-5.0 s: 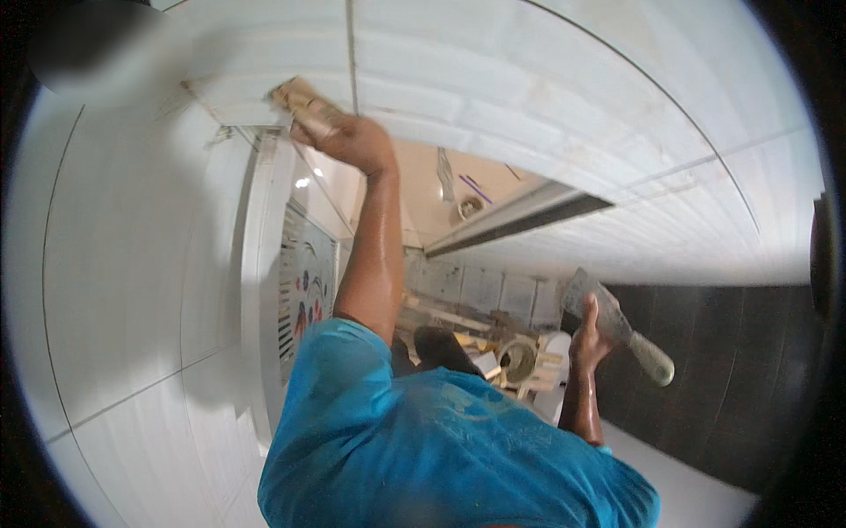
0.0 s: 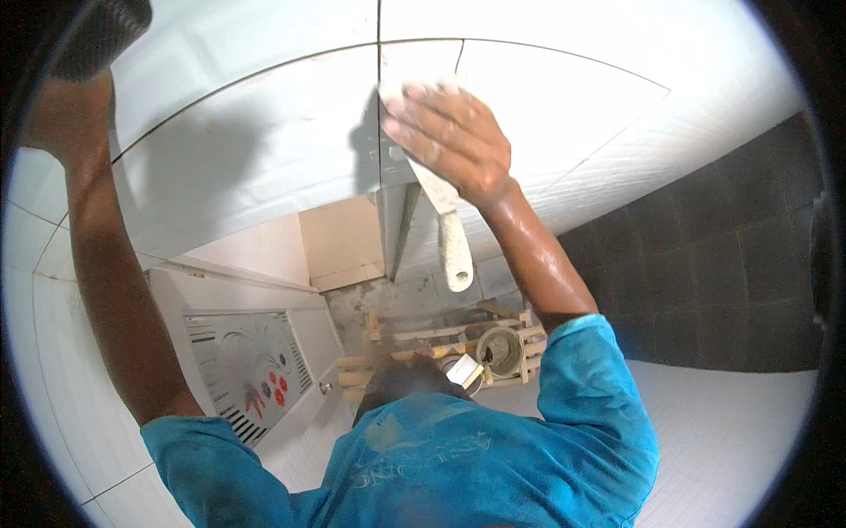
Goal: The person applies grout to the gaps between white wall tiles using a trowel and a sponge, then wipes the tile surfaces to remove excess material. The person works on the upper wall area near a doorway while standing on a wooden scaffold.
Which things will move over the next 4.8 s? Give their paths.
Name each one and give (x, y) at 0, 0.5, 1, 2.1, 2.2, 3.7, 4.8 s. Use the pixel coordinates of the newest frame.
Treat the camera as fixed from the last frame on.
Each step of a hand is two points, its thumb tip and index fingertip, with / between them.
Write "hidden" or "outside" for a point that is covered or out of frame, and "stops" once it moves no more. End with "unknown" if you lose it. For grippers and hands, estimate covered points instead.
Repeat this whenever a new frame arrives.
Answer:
putty knife with cream handle: (443, 201) (488, 154) (482, 162) (588, 313) (592, 319) (591, 332) (588, 378)
tan rectangular scrub sponge: hidden hidden hidden (544, 94) (547, 28) (617, 36) hidden
right hand: (390, 131)/(369, 117) (413, 103)/(437, 83) (413, 106)/(437, 89) (564, 282)/(574, 276) (570, 286)/(579, 279) (580, 309)/(586, 300) (581, 356)/(587, 350)

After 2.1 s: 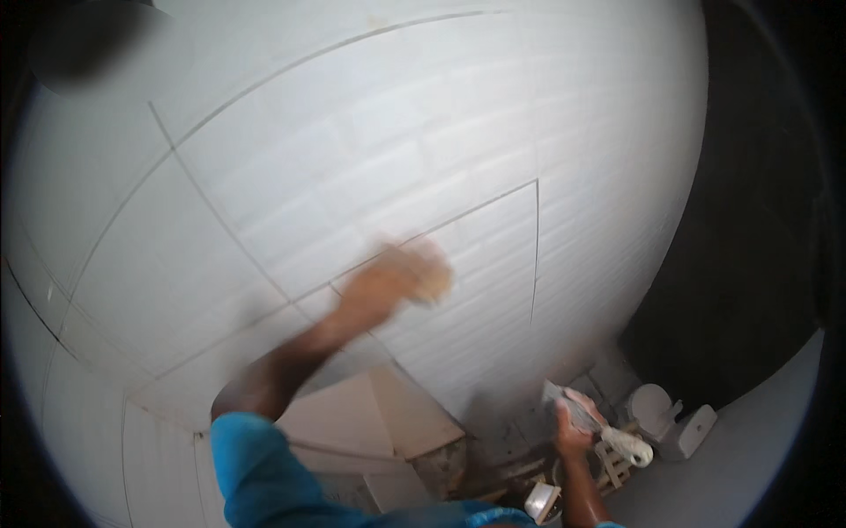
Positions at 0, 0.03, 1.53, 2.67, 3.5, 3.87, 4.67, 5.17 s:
putty knife with cream handle: (596, 424) (603, 428) (619, 435) (642, 474) (646, 470) (648, 467) (653, 477) (654, 476)
tan rectangular scrub sponge: (420, 273) (387, 222) (499, 148) hidden (746, 322) (419, 503) (413, 482) (294, 502)
left hand: (382, 238)/(397, 206) (326, 198)/(335, 159) (451, 170)/(461, 151) (526, 177)/(546, 150) (723, 327)/(728, 306) (430, 502)/(405, 511) (415, 491)/(380, 490) (331, 501)/(298, 501)
right hand: (560, 405)/(569, 395) (568, 406)/(577, 395) (597, 419)/(603, 408) (627, 457)/(635, 448) (649, 422)/(654, 405) (625, 473)/(626, 453) (631, 485)/(632, 463) (632, 481)/(632, 462)

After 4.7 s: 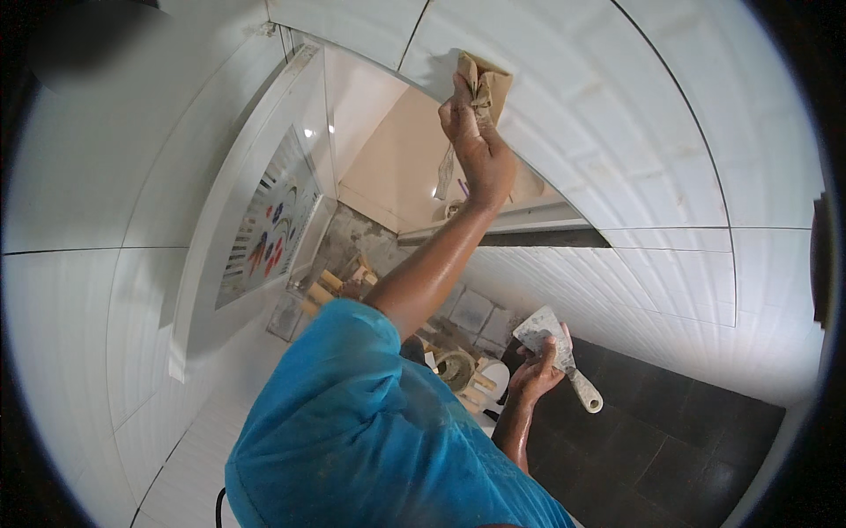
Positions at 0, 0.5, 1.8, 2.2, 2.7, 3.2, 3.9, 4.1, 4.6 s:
putty knife with cream handle: (563, 360) (561, 361) (340, 98) (257, 95) (233, 100) (245, 31) outside outside outside
tan rectangular scrub sponge: (482, 90) outside hidden hidden hidden hidden hidden hidden hidden
left hand: (466, 100)/(444, 64) (395, 19)/outside unknown
right hand: (551, 342)/(558, 328) (550, 341)/(557, 328) (313, 73)/(326, 56) (261, 52)/(268, 37) (235, 46)/(238, 23) outside outside outside unknown

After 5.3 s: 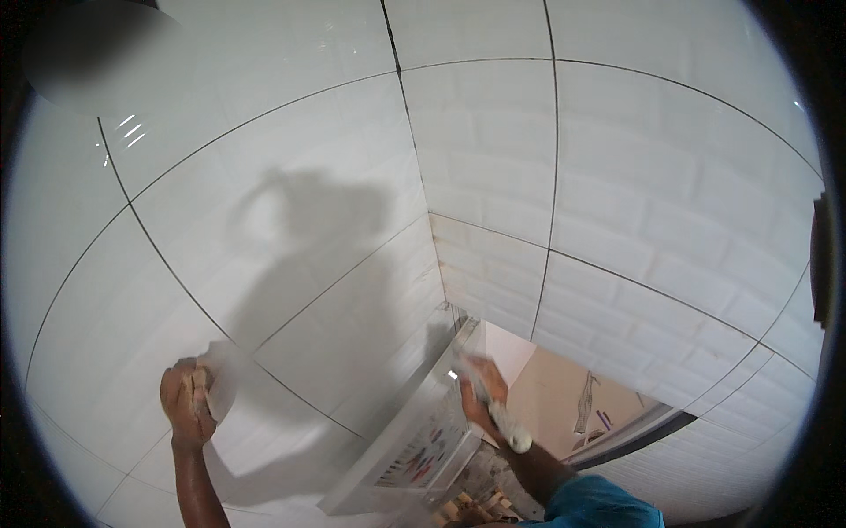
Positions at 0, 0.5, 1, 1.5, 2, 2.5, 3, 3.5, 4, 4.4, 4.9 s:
putty knife with cream handle: (492, 403) (562, 473) (577, 500) (589, 523) (577, 508) (587, 505) (601, 508) (649, 443) (660, 490) (657, 483) outside
tan rectangular scrub sponge: (211, 383) (745, 432) hidden (638, 462) (467, 491) (469, 484) (491, 409) (595, 461) (640, 481) (636, 470) (649, 516)
left hand: (202, 381)/(204, 376) (691, 411)/(685, 399) unknown
right hand: (463, 376)/(463, 361) (545, 489)/(545, 486) (563, 506)/(563, 503) (580, 514)/(580, 510) (582, 505)/(577, 493) (591, 492)/(588, 485) (591, 500)/(587, 497) (598, 471)/(608, 453) (634, 486)/(639, 479) (632, 479)/(640, 468) (645, 520)/(654, 516)

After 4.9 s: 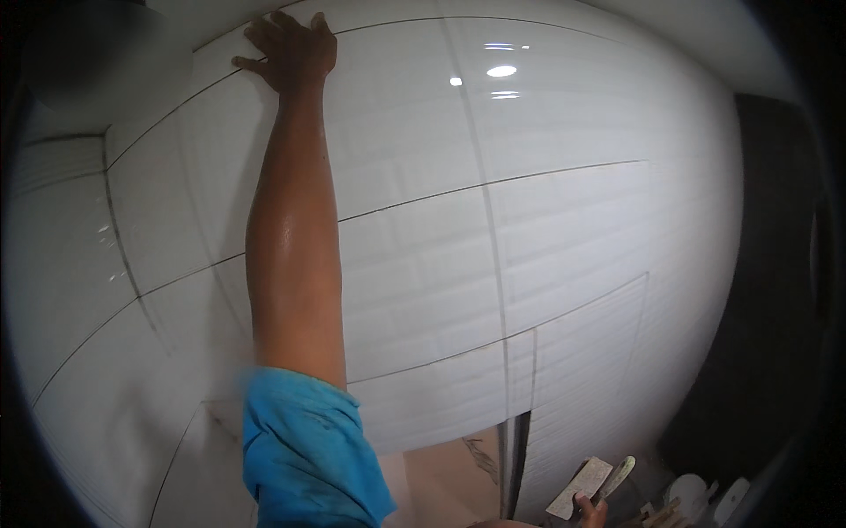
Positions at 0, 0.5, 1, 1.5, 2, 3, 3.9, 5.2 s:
putty knife with cream handle: (607, 487) (643, 493) (643, 492) (647, 485) (663, 499) (664, 513) (621, 522) (586, 412)
tan rectangular scrub sponge: (579, 488) (621, 489) (624, 487) (623, 483) (640, 498) (640, 512) (589, 524) (473, 501)
left hand: (320, 19)/(268, 14) (529, 73)/(526, 41) (505, 367)/(530, 328) (503, 254)/(497, 205) (444, 366)/(427, 325) (548, 451)/(526, 429) (562, 520)/(563, 518) (466, 501)/(476, 497)
right hand: (577, 495)/(586, 483) (617, 500)/(621, 493) (625, 493)/(627, 489) (624, 488)/(625, 487) (643, 504)/(644, 500) (642, 517)/(645, 511) outside (573, 391)/(568, 390)

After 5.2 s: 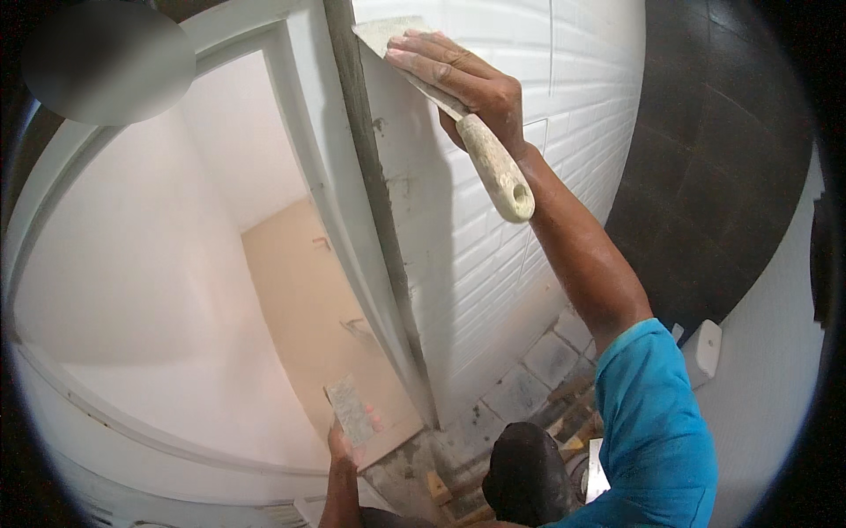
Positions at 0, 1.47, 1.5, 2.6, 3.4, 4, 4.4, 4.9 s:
putty knife with cream handle: (455, 110) (490, 60) (481, 68) (457, 189) (475, 241) (449, 256) (434, 243) (449, 266)
tan rectangular scrub sponge: (350, 411) (332, 417) (334, 417) (321, 416) (314, 415) stops
left hand: (338, 412)/(354, 402) (319, 418)/(333, 405) (318, 418)/(333, 405) (311, 419)/(322, 404) (305, 419)/(317, 401) (309, 420)/(313, 407) (312, 419)/(313, 406) (304, 417)/(311, 404)
right hand: (400, 61)/(382, 41) (426, 42)/(409, 6) (429, 48)/(409, 7) (418, 147)/(403, 130) (448, 220)/(430, 209) (413, 225)/(399, 213) (402, 205)/(390, 196) (408, 219)/(397, 213)

